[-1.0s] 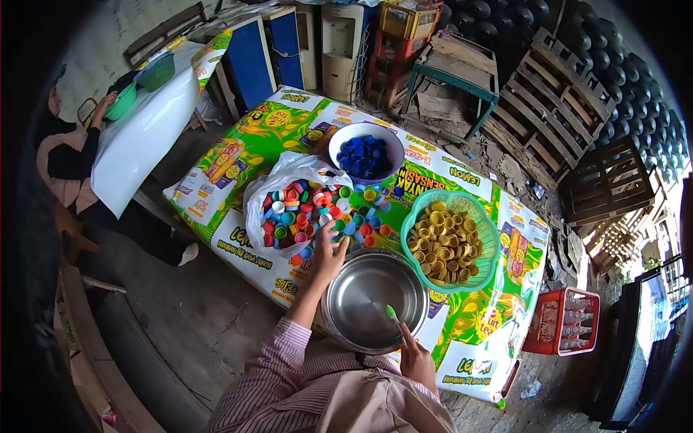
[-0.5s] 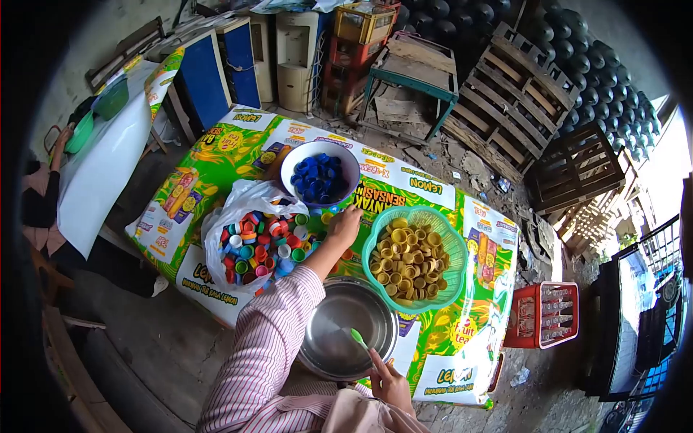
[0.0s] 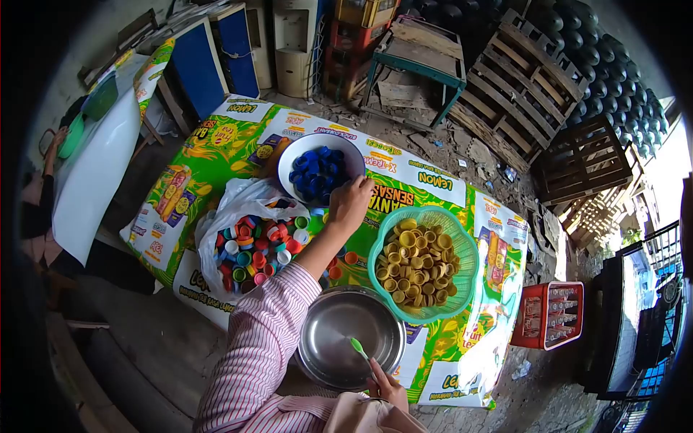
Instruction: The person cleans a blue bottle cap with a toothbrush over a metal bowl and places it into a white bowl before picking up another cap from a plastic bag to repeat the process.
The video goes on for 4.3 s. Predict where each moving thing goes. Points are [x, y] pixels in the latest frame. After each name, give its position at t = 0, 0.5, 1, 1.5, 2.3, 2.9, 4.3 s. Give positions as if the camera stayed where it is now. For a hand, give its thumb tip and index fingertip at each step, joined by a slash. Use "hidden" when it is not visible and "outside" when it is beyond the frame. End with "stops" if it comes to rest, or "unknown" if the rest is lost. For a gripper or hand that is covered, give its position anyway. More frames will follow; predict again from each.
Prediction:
green toothbrush: [364, 354] [365, 353] [372, 359] [374, 359] [392, 361] [385, 359] [375, 358]
blue bottle cap: hidden hidden hidden [278, 299] [343, 332] [355, 336] [355, 341]
left hand: [371, 192]/[368, 189] [273, 246]/[268, 242] [258, 222]/[248, 201] [288, 308]/[274, 287] [345, 340]/[346, 326] [352, 344]/[352, 329] [344, 344]/[355, 339]
right hand: [368, 383]/[373, 360] [373, 380]/[375, 358] [378, 386]/[380, 364] [383, 385]/[384, 365] [398, 385]/[402, 367] [394, 384]/[397, 364] [382, 383]/[385, 363]

